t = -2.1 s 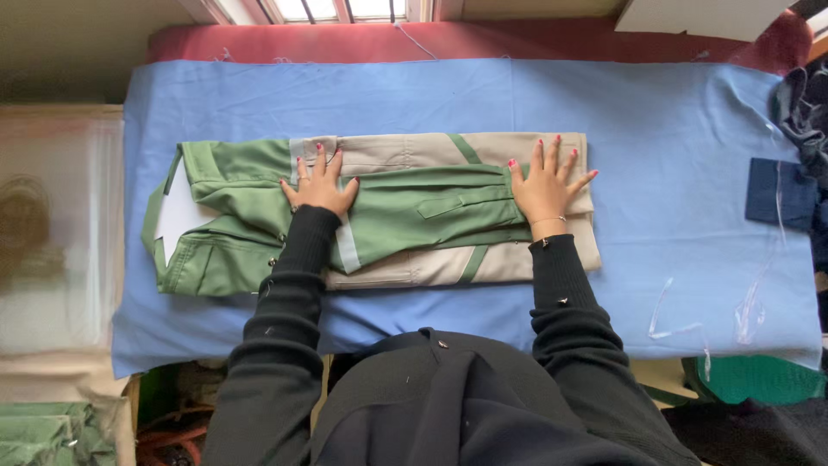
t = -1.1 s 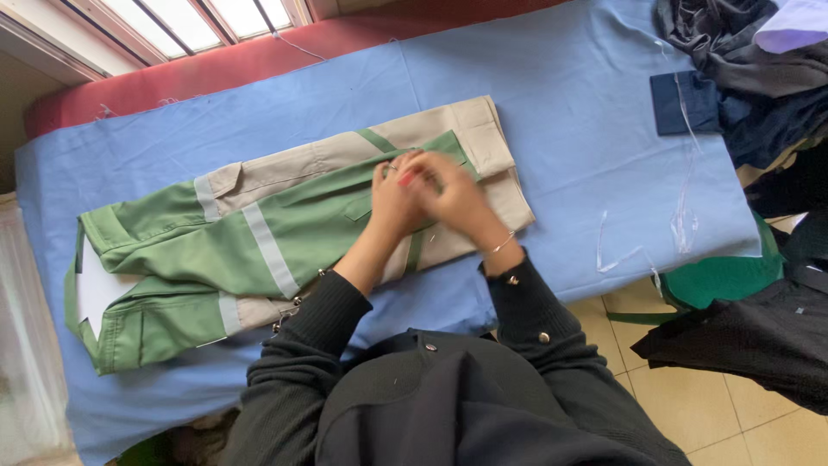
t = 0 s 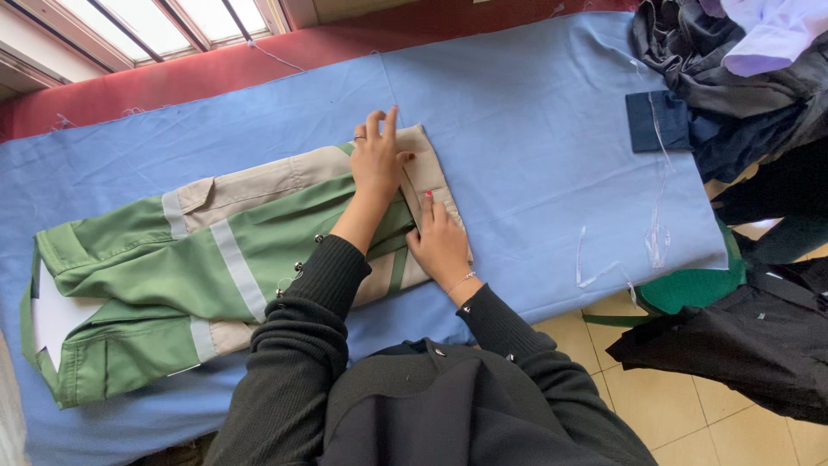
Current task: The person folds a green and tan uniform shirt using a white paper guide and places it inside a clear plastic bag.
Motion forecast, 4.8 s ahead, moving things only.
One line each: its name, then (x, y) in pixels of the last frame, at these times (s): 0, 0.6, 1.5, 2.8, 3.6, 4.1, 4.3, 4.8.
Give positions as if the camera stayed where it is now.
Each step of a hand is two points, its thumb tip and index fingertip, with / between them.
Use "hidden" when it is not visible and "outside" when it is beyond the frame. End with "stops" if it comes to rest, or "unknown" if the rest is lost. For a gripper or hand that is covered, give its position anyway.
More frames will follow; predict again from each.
green and tan uniform shirt: (252, 265) (241, 270) (255, 258) (157, 283) (2, 197) (331, 238) (334, 237) (340, 233)
left hand: (402, 155)/(391, 110) (435, 223)/(448, 197) (437, 182)/(430, 179) (142, 321)/(66, 327) (56, 266)/outside (311, 320)/(324, 300) (296, 324)/(276, 293) (312, 297)/(298, 285)
right hand: (416, 231)/(428, 197) (452, 254)/(476, 234) (248, 327)/(231, 287) (116, 249)/(107, 221) (128, 91)/(121, 67) (430, 289)/(420, 275) (442, 290)/(443, 255) (431, 263)/(438, 246)

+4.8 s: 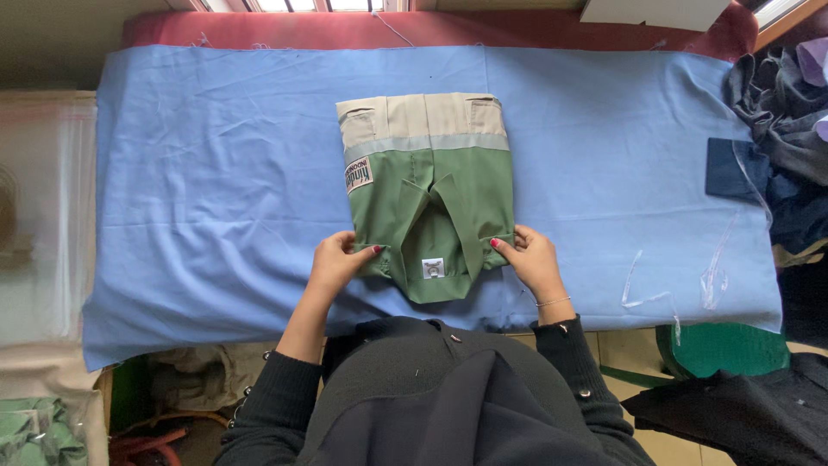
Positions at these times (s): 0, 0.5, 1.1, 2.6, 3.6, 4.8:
green and tan uniform shirt: (426, 190) (429, 195) (427, 209) (477, 172) (503, 166) (503, 166)
left hand: (376, 248)/(361, 237) (373, 245)/(341, 211) (362, 170)/(359, 160) (415, 185)/(401, 184) (39, 230)/(17, 225) (19, 202)/(12, 169)
right hand: (495, 242)/(502, 230) (502, 227)/(516, 210) (489, 164)/(484, 157) (522, 178)/(543, 186) (210, 261)/(209, 247) (230, 217)/(234, 207)

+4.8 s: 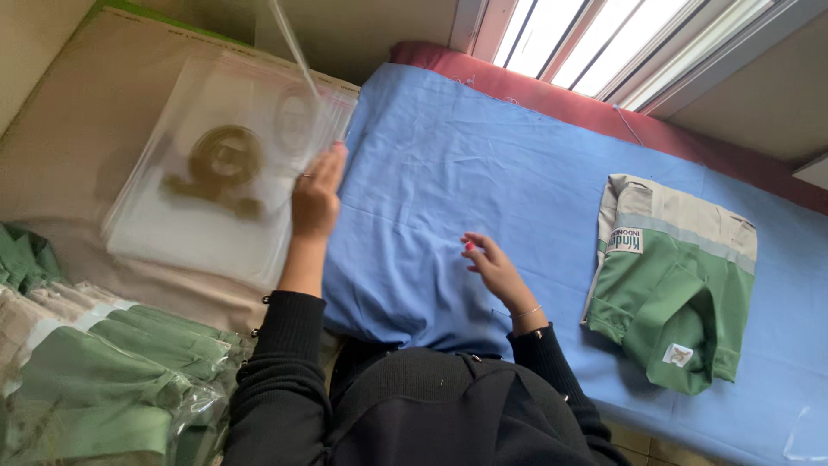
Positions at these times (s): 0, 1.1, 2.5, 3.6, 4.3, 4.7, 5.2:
green and tan uniform shirt: (673, 276) (673, 276) (650, 292) (665, 299) (665, 319) (647, 323) (630, 333)
clear plastic bag with gold logo: (291, 110) (529, 203) (520, 194) (520, 194) (512, 195) (529, 194) (528, 195)
left hand: (328, 175)/(341, 148) (465, 212)/(466, 222) (694, 216)/(661, 204) (654, 246)/(646, 222) (494, 281)/(509, 265) (528, 292)/(543, 284) (538, 282)/(545, 272)
right hand: (470, 246)/(464, 235) (587, 265)/(584, 255) (782, 253)/(774, 247) (732, 225)/(761, 222) (692, 300)/(691, 275) (670, 311)/(671, 284) (629, 323)/(629, 300)

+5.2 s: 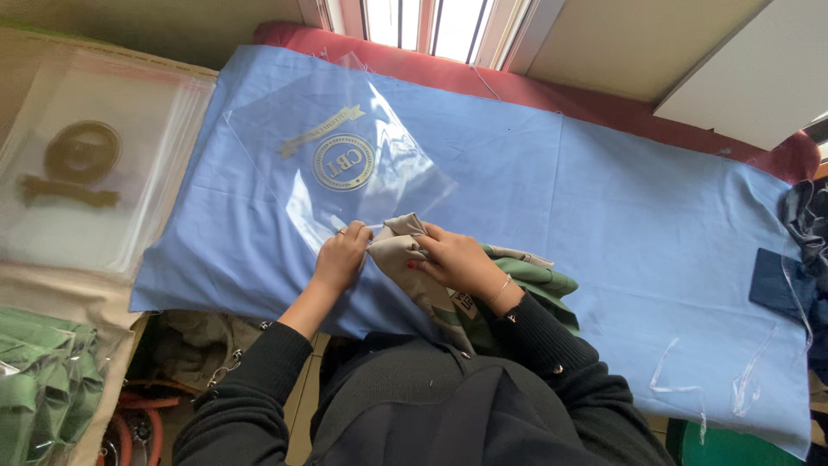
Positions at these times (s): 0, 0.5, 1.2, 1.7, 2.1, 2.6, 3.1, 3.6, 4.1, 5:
green and tan uniform shirt: (468, 287) (472, 292) (508, 244) (507, 265) (513, 255) (490, 262) (483, 254) (490, 257) (502, 259) (512, 250)
clear plastic bag with gold logo: (339, 158) (348, 156) (508, 186) (491, 209) (518, 209) (488, 219) (478, 212) (493, 211) (510, 216) (516, 212)
left hand: (362, 245)/(367, 234) (354, 229)/(371, 200) (499, 329)/(539, 331) (469, 233)/(498, 237) (465, 223)/(507, 233) (445, 233)/(480, 250) (432, 279)/(468, 296) (461, 309)/(460, 312) (456, 312)/(457, 302) (478, 328)/(484, 307)
right hand: (412, 266)/(413, 243) (421, 278)/(417, 253) (517, 179)/(534, 172) (501, 185)/(514, 175) (549, 177)/(560, 163) (503, 187)/(524, 163) (424, 218)/(461, 179) (500, 237)/(505, 218) (475, 242)/(510, 206) (520, 346)/(511, 325)

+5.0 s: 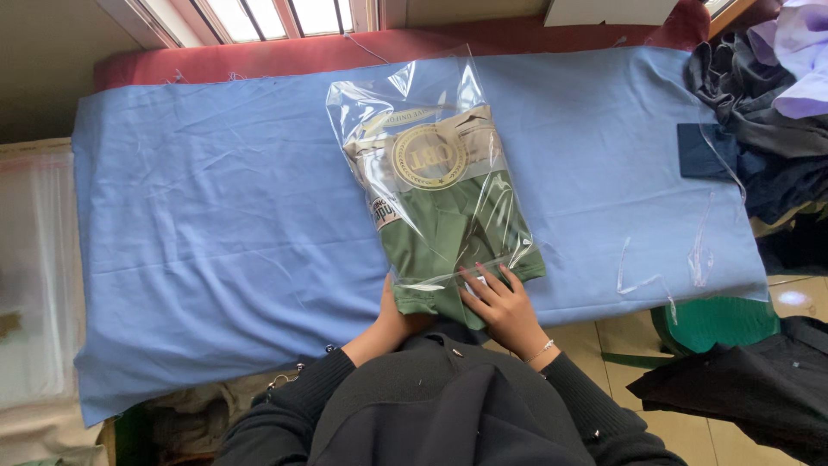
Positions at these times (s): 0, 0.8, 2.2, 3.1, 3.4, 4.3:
green and tan uniform shirt: (442, 214) (417, 178) (422, 165) (425, 150) (416, 146) (411, 144)
clear plastic bag with gold logo: (431, 175) (412, 165) (418, 158) (427, 156) (419, 153) (414, 151)
left hand: (440, 299)/(439, 276) (440, 304)/(435, 278) (457, 283)/(445, 283) (456, 284)/(449, 254) (405, 309)/(416, 303) (385, 209)/(381, 181)
right hand: (479, 305)/(463, 288) (444, 260)/(431, 250) (537, 218)/(539, 219) (485, 229)/(460, 204) (496, 242)/(487, 204) (470, 259)/(497, 219)

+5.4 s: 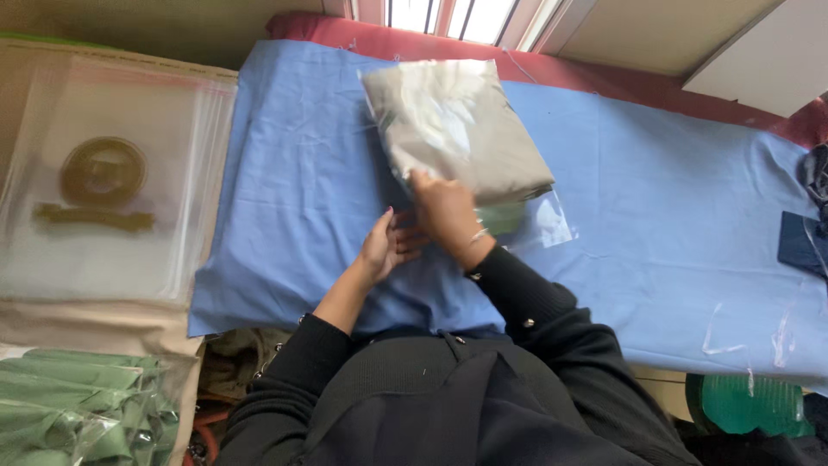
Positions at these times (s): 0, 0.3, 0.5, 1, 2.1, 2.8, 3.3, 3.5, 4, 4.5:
green and tan uniform shirt: (459, 145) (439, 158) (436, 149) (444, 142) (428, 148) (425, 150) (429, 151) (435, 138) (452, 165) (469, 197)
clear plastic bag with gold logo: (462, 150) (442, 163) (439, 156) (445, 149) (428, 152) (426, 152) (429, 153) (437, 141) (455, 168) (466, 199)
left hand: (390, 211)/(414, 213) (391, 245)/(404, 244) (397, 262)/(401, 251) (395, 249)/(391, 228) (368, 247)/(376, 243) (367, 227)/(367, 232) (448, 248)/(446, 207) (460, 199)/(468, 166) (393, 208)/(385, 192) (400, 206)/(401, 213)
right hand: (420, 191)/(419, 178) (394, 259)/(395, 238) (406, 268)/(404, 257) (401, 265)/(406, 258) (551, 253)/(562, 228) (508, 224)/(504, 227) (498, 216)/(498, 219) (526, 180)/(518, 182) (519, 194)/(495, 186) (527, 212)/(522, 205)

